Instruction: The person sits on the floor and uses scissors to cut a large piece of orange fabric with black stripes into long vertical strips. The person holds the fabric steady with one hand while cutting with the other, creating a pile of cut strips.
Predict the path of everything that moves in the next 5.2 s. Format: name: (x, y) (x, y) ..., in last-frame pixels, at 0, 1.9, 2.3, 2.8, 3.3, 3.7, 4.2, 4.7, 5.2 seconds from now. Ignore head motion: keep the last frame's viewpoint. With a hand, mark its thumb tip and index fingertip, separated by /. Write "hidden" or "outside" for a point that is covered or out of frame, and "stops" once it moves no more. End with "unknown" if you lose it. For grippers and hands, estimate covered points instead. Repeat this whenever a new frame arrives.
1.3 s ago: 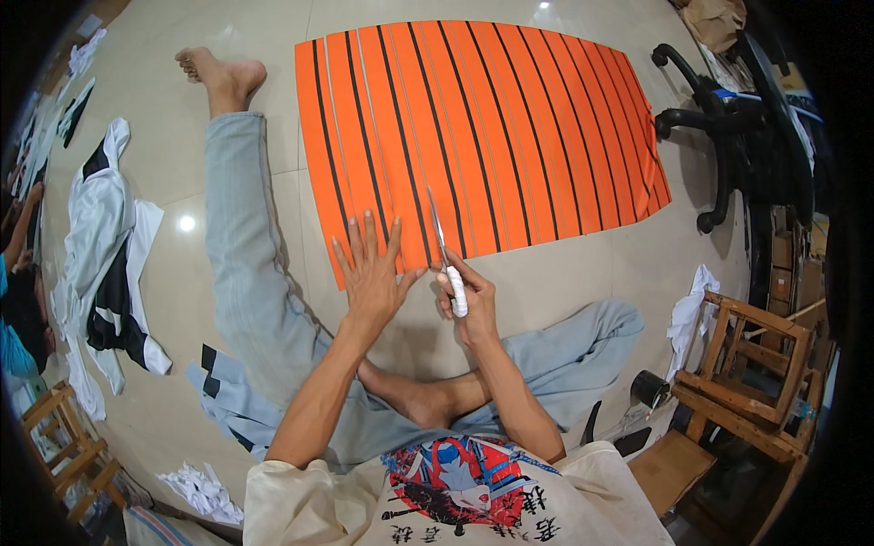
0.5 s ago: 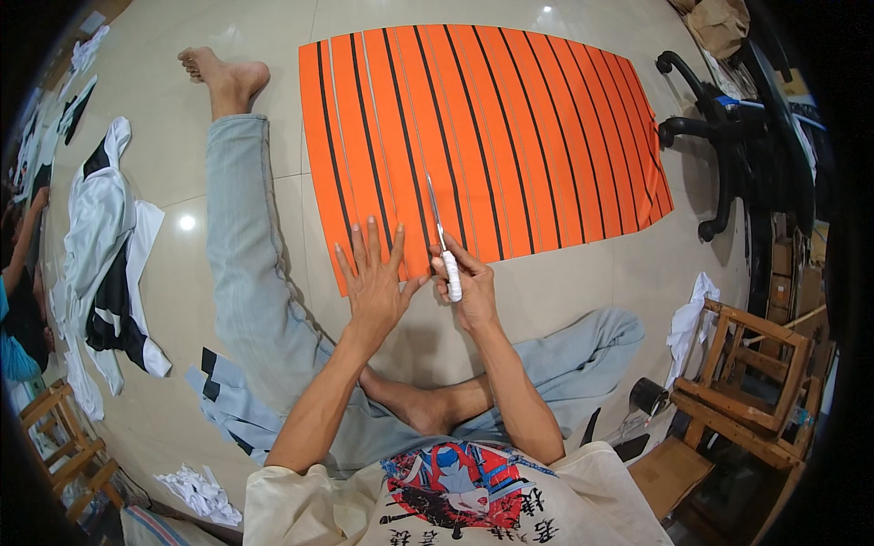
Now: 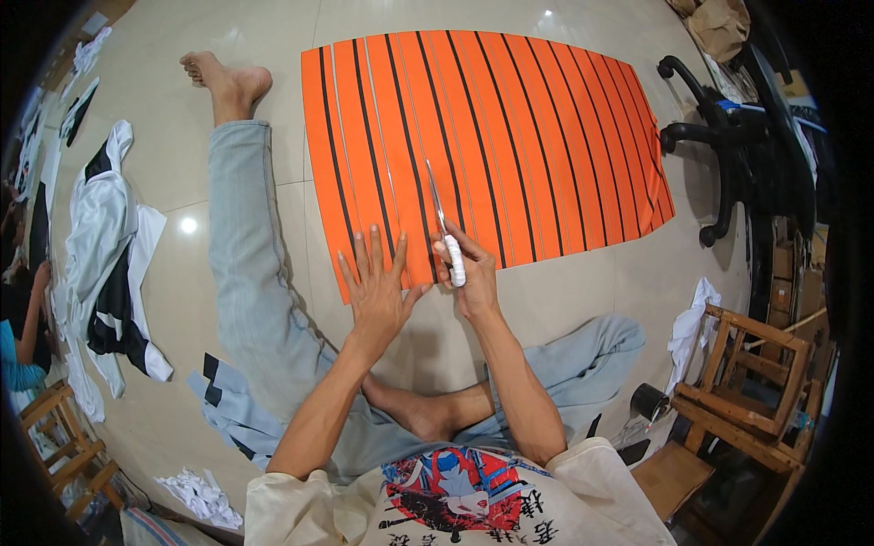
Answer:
scissors with white wrapped handle: (445, 233) (433, 181) (430, 158) (429, 142) (426, 132) (424, 126) (420, 114) (417, 104) (416, 94)
right hand: (437, 244)/(441, 221) (423, 187)/(431, 170) (422, 168)/(428, 154) (421, 152)/(426, 141) (417, 141)/(425, 128) (414, 133)/(422, 123) (411, 121)/(419, 111) (407, 109)/(417, 100) (407, 100)/(416, 90)

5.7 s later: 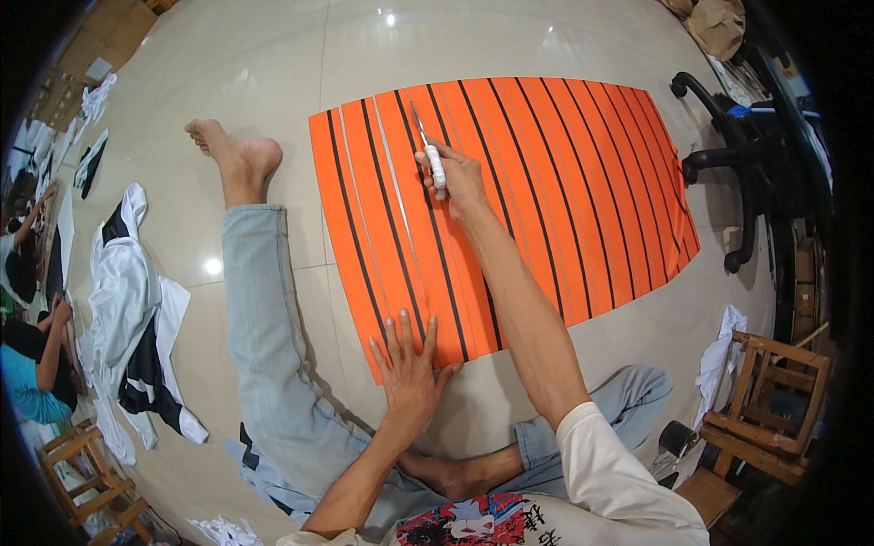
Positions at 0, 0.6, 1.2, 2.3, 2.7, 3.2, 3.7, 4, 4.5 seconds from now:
scissors with white wrapped handle: (427, 147) (430, 139) (423, 132) (464, 262) (419, 323) (442, 368) (564, 365) (508, 427) (500, 400)
orange strip with black stripe: (351, 243) hidden hidden (350, 242) (345, 245) (301, 252) stops
orange strip with black stripe: (389, 233) hidden hidden (385, 220) (358, 236) (320, 248) stops
orange strip with black stripe: hidden hidden hidden (425, 225) (412, 216) (355, 240) stops
right hand: (419, 156)/(428, 141) (421, 147)/(430, 133) (414, 139)/(422, 126) (462, 279)/(478, 236) (424, 361)/(432, 322) (440, 396)/(451, 357) (551, 383)/(569, 354) (511, 444)/(513, 412) (499, 424)/(502, 390)

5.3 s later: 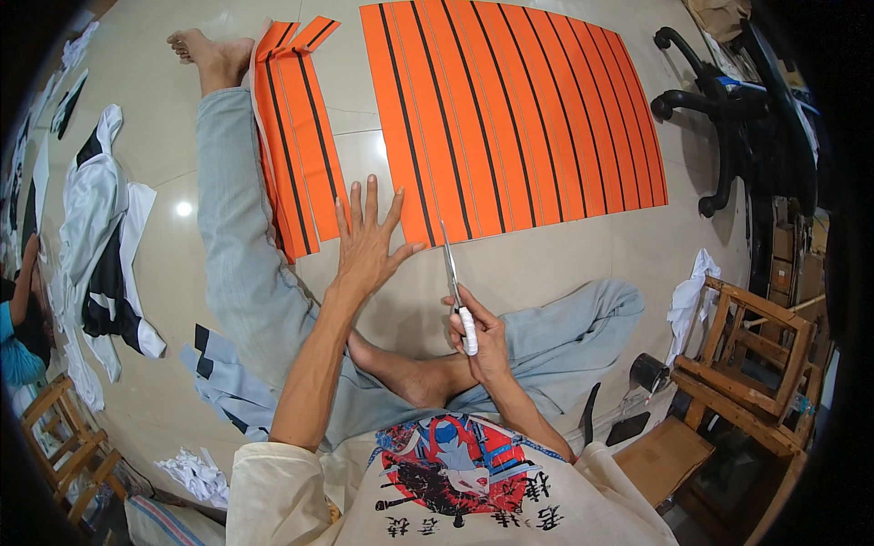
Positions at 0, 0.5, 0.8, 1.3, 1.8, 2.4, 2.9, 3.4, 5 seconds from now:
scissors with white wrapped handle: (456, 293) (454, 273) (452, 270) (452, 259) (448, 248) (446, 224) (442, 208) (439, 201) (434, 147)
right hand: (453, 320)/(459, 285) (452, 300)/(455, 268) (448, 296)/(454, 263) (448, 285)/(453, 253) (443, 273)/(449, 242) (441, 244)/(446, 218) (438, 226)/(442, 202) (434, 215)/(439, 192) (427, 159)/(431, 143)

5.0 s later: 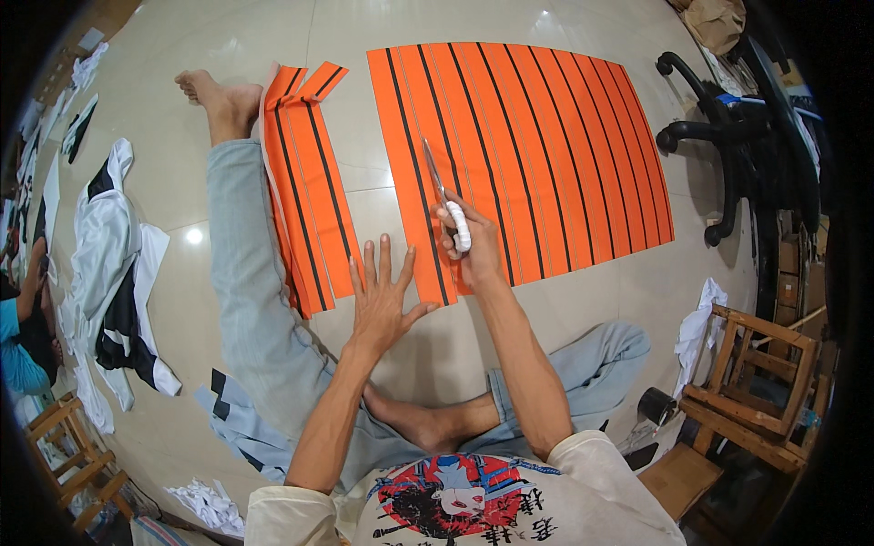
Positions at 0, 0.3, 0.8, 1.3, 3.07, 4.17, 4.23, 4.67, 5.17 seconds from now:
scissors with white wrapped handle: (445, 198) (440, 179) (435, 162) (434, 154) (419, 114) (412, 85) (411, 86) (410, 76) (415, 73)
right hand: (439, 211)/(442, 192) (435, 191)/(439, 176) (430, 175)/(433, 161) (426, 162)/(432, 147) (412, 122)/(420, 110) (404, 92)/(411, 84) (404, 92)/(410, 82) (403, 83)/(408, 75) (412, 84)/(418, 72)

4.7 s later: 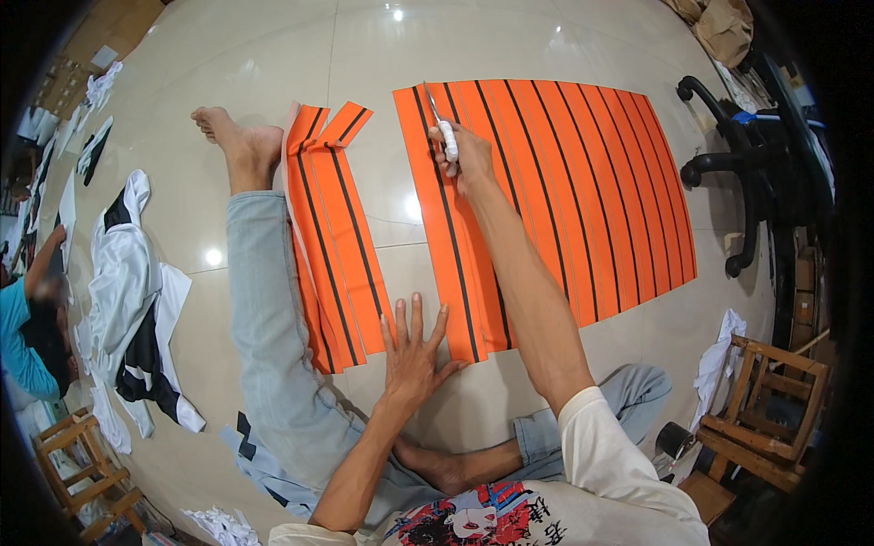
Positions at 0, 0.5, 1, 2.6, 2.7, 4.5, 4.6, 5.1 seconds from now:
scissors with white wrapped handle: (440, 123) (445, 121) (452, 326) (514, 406) (507, 421) (497, 402) stops
orange strip with black stripe: hidden (449, 225) (438, 223) (340, 249) stops
right hand: (434, 132)/(438, 121) (444, 134)/(448, 118) (451, 361)/(465, 324) (514, 422)/(531, 386) (505, 446)/(513, 409) (499, 426)/(501, 394) stops

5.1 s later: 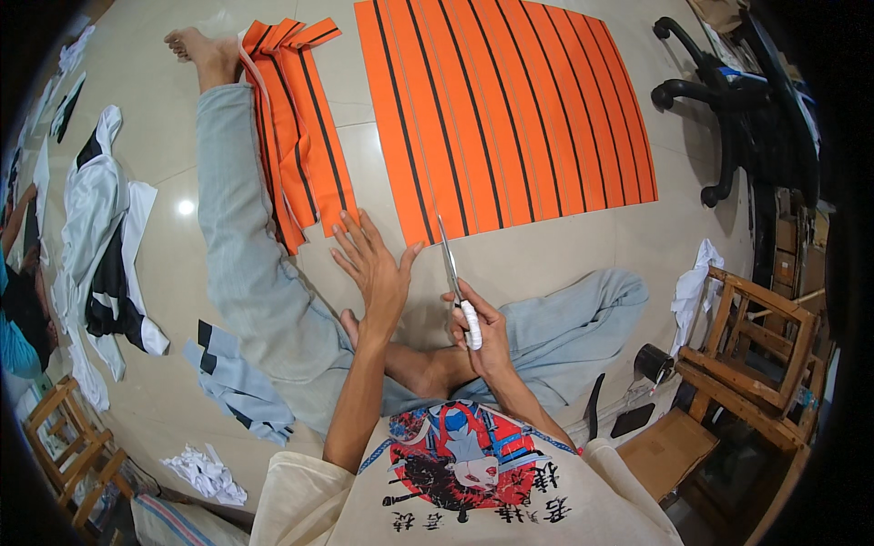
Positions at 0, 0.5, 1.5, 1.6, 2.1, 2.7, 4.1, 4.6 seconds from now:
scissors with white wrapped handle: (456, 288) (451, 266) (447, 246) (447, 245) (444, 218) (440, 196) (426, 148) (424, 133)
right hand: (455, 311)/(458, 279) (447, 292)/(453, 258) (443, 268)/(448, 236) (442, 267)/(447, 236) (439, 237)/(444, 210) (436, 213)/(439, 189) (424, 165)/(427, 144) (426, 149)/(423, 128)

